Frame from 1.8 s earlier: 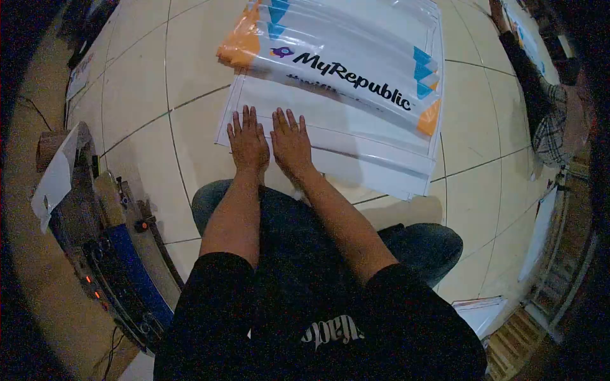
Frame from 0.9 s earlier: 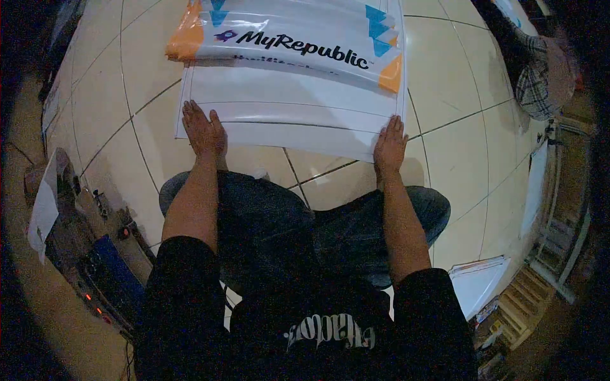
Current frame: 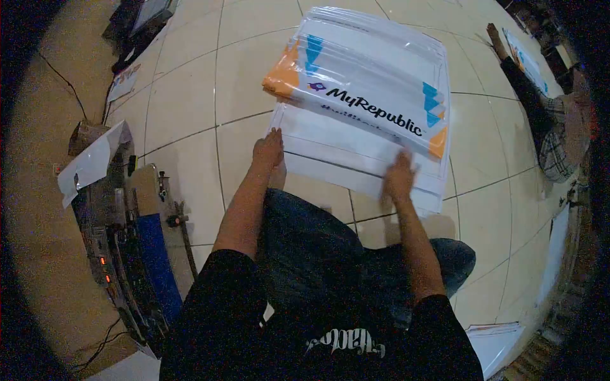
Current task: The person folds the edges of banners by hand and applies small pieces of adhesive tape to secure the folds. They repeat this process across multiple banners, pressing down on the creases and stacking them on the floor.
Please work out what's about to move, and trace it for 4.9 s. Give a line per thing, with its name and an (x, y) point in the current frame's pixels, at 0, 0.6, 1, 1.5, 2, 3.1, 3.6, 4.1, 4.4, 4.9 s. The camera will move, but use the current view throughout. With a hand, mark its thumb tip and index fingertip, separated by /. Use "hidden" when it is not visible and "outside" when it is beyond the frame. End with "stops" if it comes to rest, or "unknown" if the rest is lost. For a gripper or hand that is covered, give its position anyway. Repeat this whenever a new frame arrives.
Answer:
left hand: (281, 145)/(275, 130) (269, 144)/(274, 130) (269, 144)/(275, 131) unknown
right hand: (387, 169)/(398, 154) (279, 147)/(281, 131) (326, 159)/(325, 142) (413, 184)/(417, 170) (421, 185)/(423, 170) (384, 190)/(375, 174) (440, 207)/(434, 193) (403, 190)/(399, 178) (284, 169)/(279, 150) (343, 184)/(335, 161)

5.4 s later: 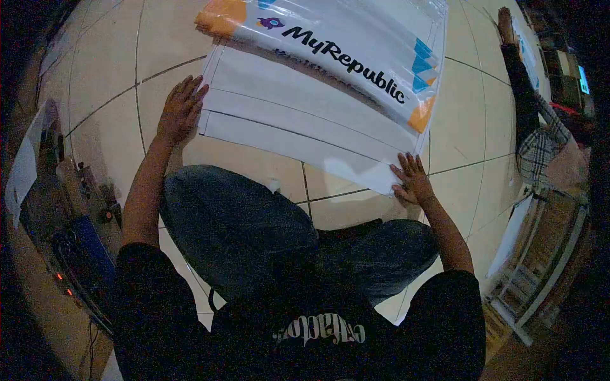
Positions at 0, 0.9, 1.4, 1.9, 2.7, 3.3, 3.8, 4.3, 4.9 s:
left hand: (198, 102)/(207, 86) (263, 109)/(210, 95) (266, 104)/(257, 70) (287, 120)/(277, 110) (298, 120)/(292, 115) (300, 119)/(300, 112) (300, 116)/(299, 109) (303, 117)/(314, 114) (303, 123)/(317, 125)
right hand: (392, 186)/(389, 164) (396, 157)/(417, 152) (381, 151)/(409, 136) (379, 147)/(405, 132) (284, 192)/(275, 173) (383, 154)/(389, 142) (345, 135)/(350, 125) (325, 153)/(321, 143) (275, 195)/(265, 175)

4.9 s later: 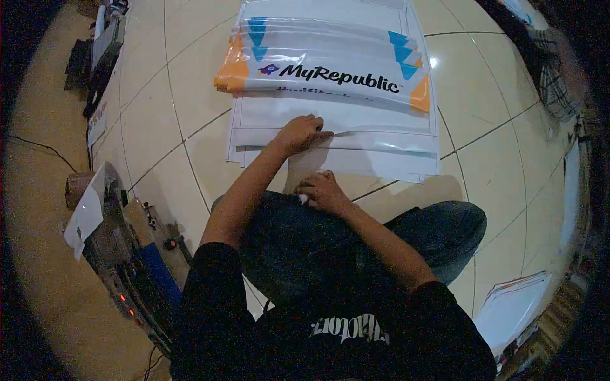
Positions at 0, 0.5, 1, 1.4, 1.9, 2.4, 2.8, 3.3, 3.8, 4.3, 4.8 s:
small white glue bottle: (303, 198) (354, 159) (357, 192) (358, 194) (358, 194) (358, 194) (358, 194) (358, 194) (358, 194) (361, 164) (349, 122)
left hand: (315, 137)/(328, 135) (314, 131)/(315, 129) (331, 141)/(319, 141) (326, 138)/(318, 140) (325, 140)/(321, 135) (321, 136)/(318, 128) (321, 134)/(325, 129) (324, 141)/(327, 135) (329, 147)/(333, 136) (341, 154)/(331, 135) (350, 155)/(330, 135)
right hand: (311, 204)/(297, 188) (351, 164)/(348, 154) (360, 197)/(354, 183) (431, 143)/(436, 143) (431, 146)/(442, 146) (361, 138)/(359, 121) (348, 133)/(346, 128) (347, 137)/(343, 135) (374, 178)/(367, 157) (356, 173)/(353, 162) (349, 132)/(349, 118)

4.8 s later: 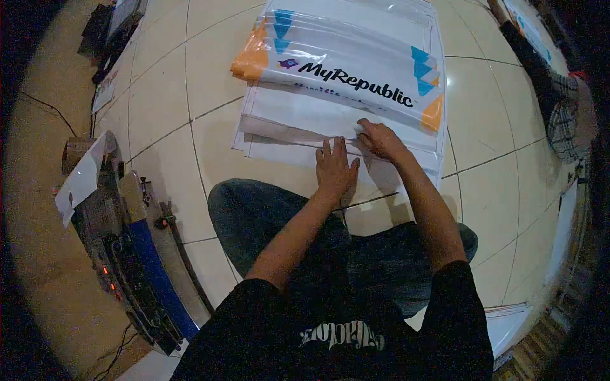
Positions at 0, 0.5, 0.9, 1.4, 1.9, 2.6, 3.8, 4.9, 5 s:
white MyRepublic banner: (341, 111) (342, 112) (342, 112) (342, 113) (344, 114) (342, 113) (345, 115) (368, 123) (374, 124)
small white glue bottle: (360, 129) (351, 134) (345, 136) (380, 143) (354, 202) (346, 204) (346, 204) (471, 194) (487, 197)
left hand: (356, 160)/(340, 138) (355, 163)/(341, 140) (355, 162)/(342, 140) (356, 163)/(340, 139) (358, 166)/(341, 141) (343, 161)/(340, 142) (331, 154)/(322, 130) (422, 180)/(418, 153) (437, 185)/(432, 159)
right hand: (359, 138)/(360, 124) (353, 137)/(356, 131) (346, 142)/(352, 135) (381, 149)/(387, 142) (358, 205)/(357, 193) (357, 163)/(351, 146) (379, 179)/(379, 154) (460, 189)/(465, 178) (479, 190)/(482, 181)

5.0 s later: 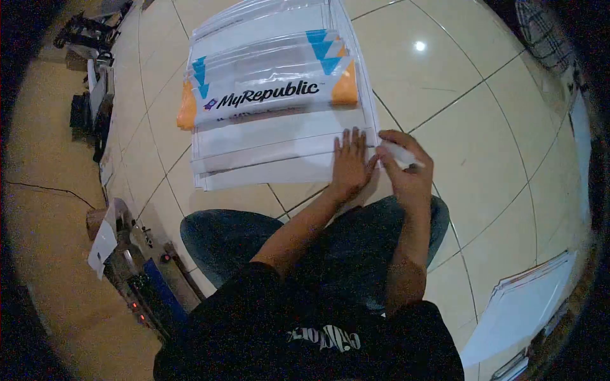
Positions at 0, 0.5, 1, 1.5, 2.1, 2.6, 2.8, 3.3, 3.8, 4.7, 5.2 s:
white MyRepublic banner: (274, 128) (277, 129) (269, 130) (263, 128) (271, 127) (267, 127) (266, 128) (267, 126) (268, 129) (259, 129) (260, 125)
small white glue bottle: (399, 155) (439, 140) (411, 127) (378, 112) (390, 109) (369, 121) (343, 133) (323, 134) (358, 95) (328, 113) (344, 118)
left hand: (374, 159)/(358, 134) (364, 135)/(359, 121) (361, 169)/(365, 160) (364, 142)/(365, 137) (362, 138)/(362, 135) (358, 170)/(361, 159) (358, 173)/(360, 164) (357, 169)/(359, 164) (367, 146)/(368, 140) (213, 166)/(202, 171) (201, 166)/(198, 170)
right hand: (377, 150)/(382, 137) (423, 131)/(424, 123) (394, 126)/(398, 119) (369, 119)/(375, 109) (381, 113)/(385, 105) (360, 124)/(368, 111) (333, 137)/(340, 124) (317, 137)/(322, 125) (353, 98)/(357, 93) (331, 118)/(332, 107) (348, 122)/(345, 112)

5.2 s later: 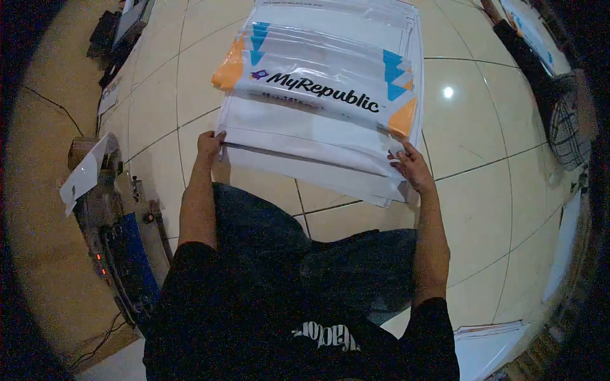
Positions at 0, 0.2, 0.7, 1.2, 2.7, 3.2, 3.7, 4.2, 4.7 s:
white MyRepublic banner: (311, 119) (313, 118) (319, 124) (323, 123) (313, 122) stops
small white glue bottle: (395, 147) (403, 148) (433, 142) (416, 138) (347, 153) (356, 156) (378, 164) (406, 171) (423, 178)
left hand: (226, 133)/(219, 137) (227, 133)/(215, 127) (397, 176)/(403, 159) (397, 191)/(400, 185) (389, 201)/(392, 185) (388, 202)/(393, 187) (384, 203)/(388, 197) (389, 202)/(394, 195) (388, 200)/(395, 193)
right hand: (398, 153)/(396, 142) (409, 151)/(403, 144) (435, 145)/(428, 140) (420, 142)/(415, 134) (347, 158)/(351, 150) (354, 161)/(362, 157) (376, 167)/(383, 162) (403, 173)/(411, 170) (417, 177)/(425, 172)

